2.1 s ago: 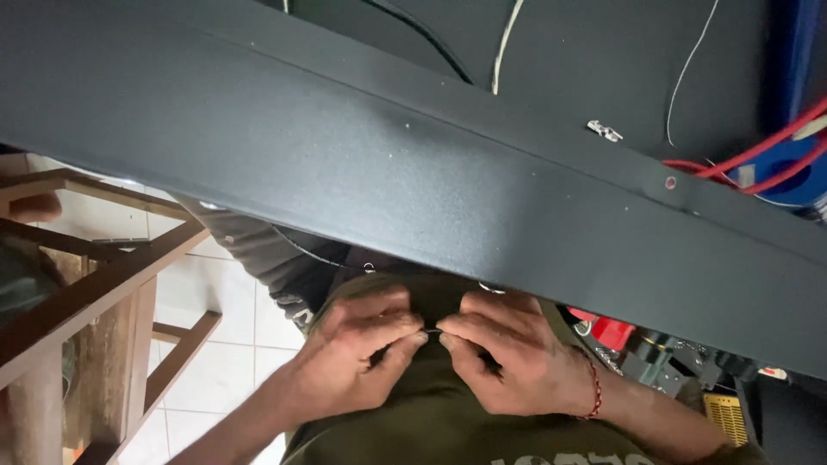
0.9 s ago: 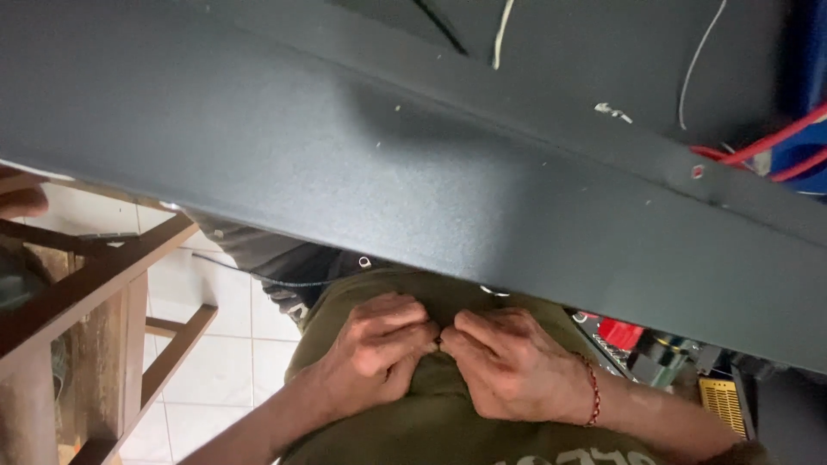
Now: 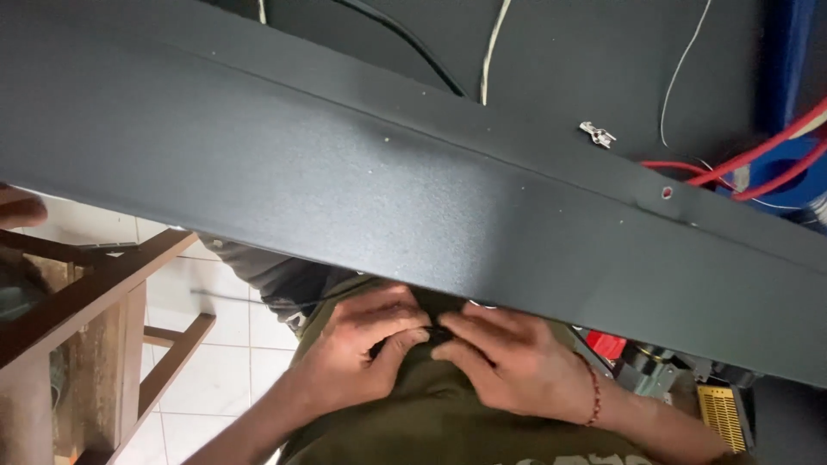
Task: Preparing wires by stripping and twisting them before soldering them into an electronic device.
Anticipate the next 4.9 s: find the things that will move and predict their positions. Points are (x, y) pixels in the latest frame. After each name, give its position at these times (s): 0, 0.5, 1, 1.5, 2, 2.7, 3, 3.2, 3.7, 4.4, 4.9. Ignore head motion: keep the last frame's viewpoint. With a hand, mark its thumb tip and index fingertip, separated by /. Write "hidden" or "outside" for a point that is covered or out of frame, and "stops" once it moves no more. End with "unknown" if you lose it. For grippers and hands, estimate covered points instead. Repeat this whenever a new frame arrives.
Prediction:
thin black wire with blue sleeves: (433, 332) (434, 335) (438, 337) (441, 340) (446, 343) (437, 326) (444, 305) (439, 301) (376, 370) hidden hidden
left hand: (423, 324)/(429, 335) (423, 331)/(427, 333) (430, 338)/(423, 336) (419, 344)/(427, 347) (431, 336)/(426, 356) (428, 325)/(428, 320) (426, 315)/(443, 293) (433, 310)/(451, 295) (365, 386)/(402, 378) unknown
right hand: (448, 347)/(450, 333) (447, 344)/(451, 333) (478, 340)/(458, 337) (484, 346)/(475, 367) (486, 350)/(480, 373) (464, 334)/(460, 312) (467, 329)/(465, 307) (451, 322)/(444, 319) (458, 374)/(449, 361) unknown

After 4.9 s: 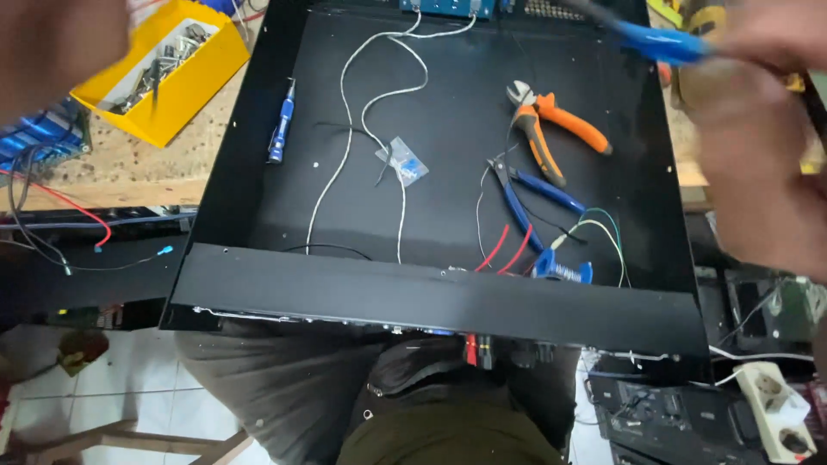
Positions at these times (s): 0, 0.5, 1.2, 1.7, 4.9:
thin black wire with blue sleeves: (620, 28) (384, 77) (385, 148) (525, 118) (537, 226)
piece of silver solder wire: (481, 200) (481, 200) (481, 200) (481, 200) (475, 180)
left hand: (144, 152)/(135, 148) (220, 90)/(230, 71) (319, 117)/(369, 103) (539, 67)/(563, 85) (476, 156)/(460, 161)
right hand: (745, 85)/(711, 95) (497, 96)/(509, 106) (415, 117)/(426, 144) outside outside

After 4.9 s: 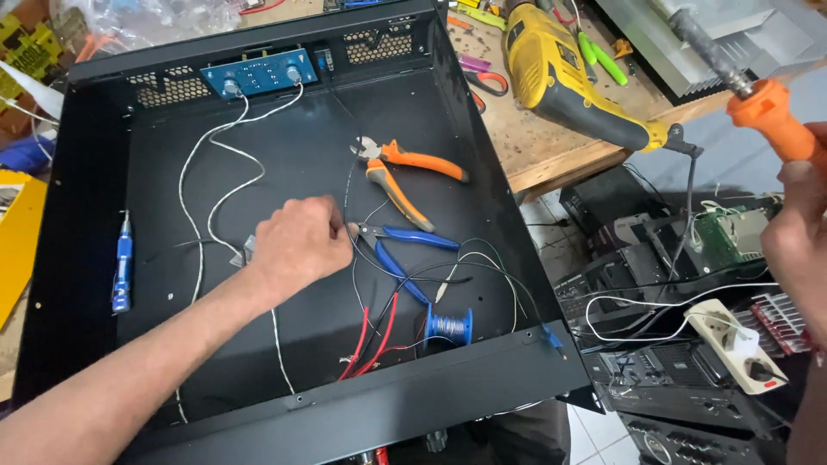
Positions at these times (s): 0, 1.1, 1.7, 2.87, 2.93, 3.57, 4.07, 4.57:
thin black wire with blue sleeves: (433, 280) (433, 280) (433, 280) (433, 280) (433, 280) (472, 262) (465, 260) (365, 210)
piece of silver solder wire: (354, 252) (329, 218) (531, 360) (342, 231) (332, 223) (311, 332) stops
orange-handled soldering iron: (762, 110) (729, 223) (701, 384) (808, 130) outside (812, 11) outside outside
left hand: (346, 228)/(335, 236) (296, 257)/(304, 264) (482, 363)/(486, 362) (318, 257)/(325, 255) (300, 257)/(294, 241) (540, 329)/(575, 317) (535, 318)/(554, 328) (349, 197)/(368, 179)
right hand: (802, 164)/(800, 137) (748, 257)/(750, 222) (717, 406)/(712, 364) (803, 163)/(786, 174) (817, 106)/(803, 123) (826, 13)/(815, 8) outside (472, 100)/(473, 85)

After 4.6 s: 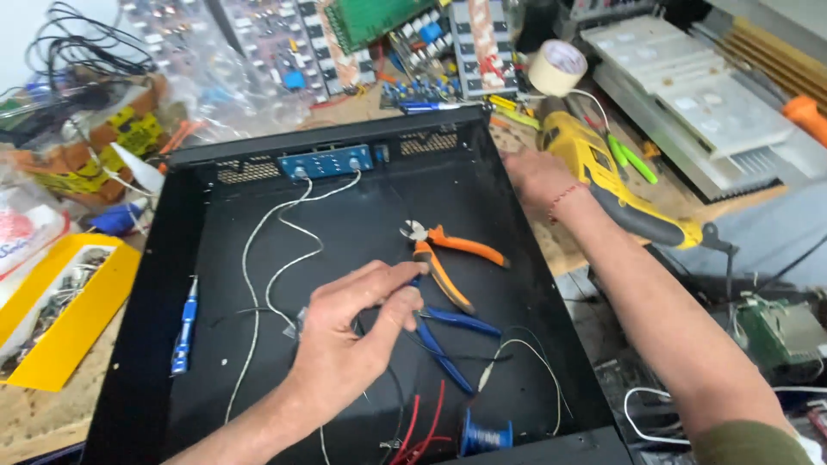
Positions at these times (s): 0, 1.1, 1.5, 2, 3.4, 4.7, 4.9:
thin black wire with blue sleeves: (407, 287) (418, 302) (417, 300) (418, 291) (429, 296) stops
scissors with black and orange handles: hidden (456, 306) (454, 301) (466, 302) (475, 304) (472, 313) (479, 310)
left hand: (410, 289)/(427, 273) (419, 312)/(434, 291) (423, 310)/(442, 296) (420, 303)/(434, 312) (424, 302)/(449, 318) (428, 305)/(444, 340) (429, 304)/(446, 338)
right hand: (507, 188)/(508, 175) (440, 370)/(460, 268) (443, 341)/(470, 272) (508, 317)/(488, 287) (519, 311)/(505, 288) (516, 331)/(493, 289) (527, 323)/(502, 295)

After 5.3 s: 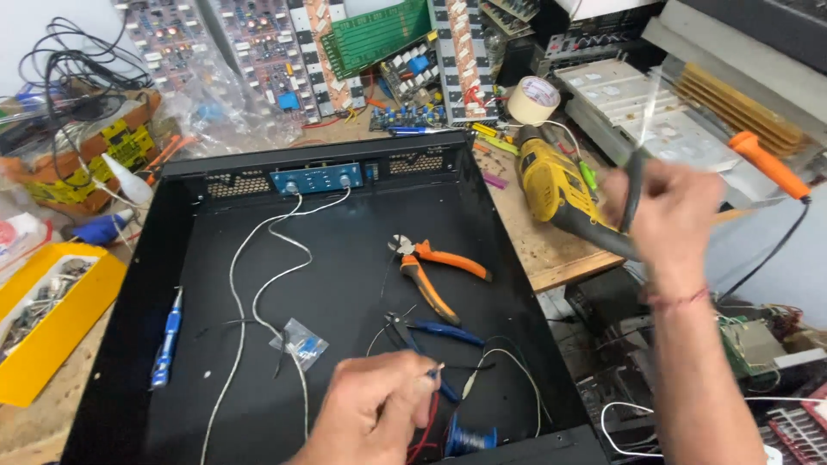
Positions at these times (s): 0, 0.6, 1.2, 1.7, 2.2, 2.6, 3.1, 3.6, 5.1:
thin black wire with blue sleeves: (433, 373) (423, 316) (416, 312) (415, 313) (428, 321) (432, 326) (434, 331) (419, 325) (137, 268)
scissors with black and orange handles: (640, 155) (438, 256) (447, 263) stops
left hand: (425, 354)/(416, 408) (421, 322)/(443, 298) (407, 315)/(406, 342) (408, 314)/(402, 347) (388, 322)/(420, 324) (403, 324)/(426, 327) (402, 330)/(427, 333) (397, 317)/(414, 318) (141, 268)/(157, 250)
right hand: (603, 197)/(592, 216) (448, 290)/(464, 261) (483, 275)/(483, 282) (448, 299)/(426, 305) (438, 323)/(455, 339) (465, 320)/(453, 311) (454, 329)/(454, 334) (451, 310)/(441, 301) (322, 352)/(309, 331)

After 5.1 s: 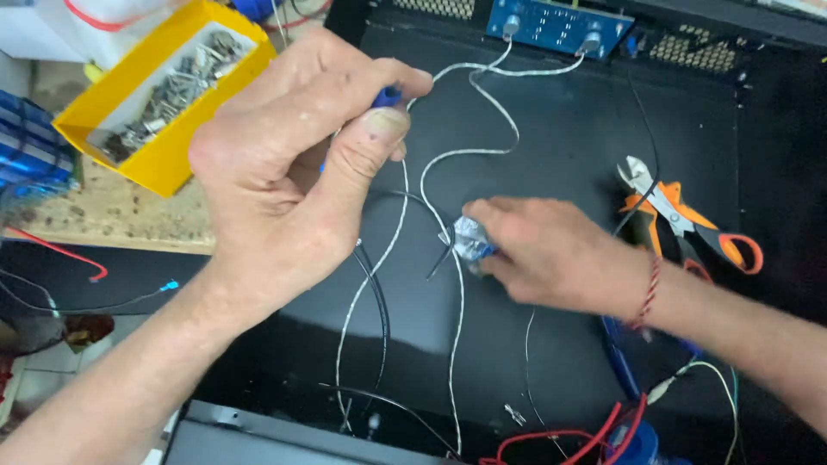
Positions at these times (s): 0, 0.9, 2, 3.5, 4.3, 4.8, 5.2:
thin black wire with blue sleeves: (385, 99) (477, 161) (701, 317) (676, 332) (626, 226) (627, 244) (642, 245)
small clear bag of connectors: (472, 240) (492, 220) (492, 220) (492, 220) (492, 220) hidden hidden
metal spade terminal: (514, 415) hidden (760, 350) (758, 358) (667, 223) (669, 243) (687, 244)
blue-handled flush cutters: (627, 349) (627, 349) (627, 349) (627, 349) (627, 349) (627, 349) (609, 307)
left hand: (398, 105)/(420, 75) (473, 170)/(484, 136) (686, 311)/(731, 326) (665, 332)/(700, 358) (613, 234)/(638, 239) (620, 248)/(645, 249) (633, 248)/(655, 258)
right hand: (484, 267)/(474, 234) (516, 418)/(521, 413) (754, 352)/(738, 345) (759, 343)/(746, 344) (698, 257)/(716, 250) (636, 243)/(699, 242) (621, 339)/(623, 281)

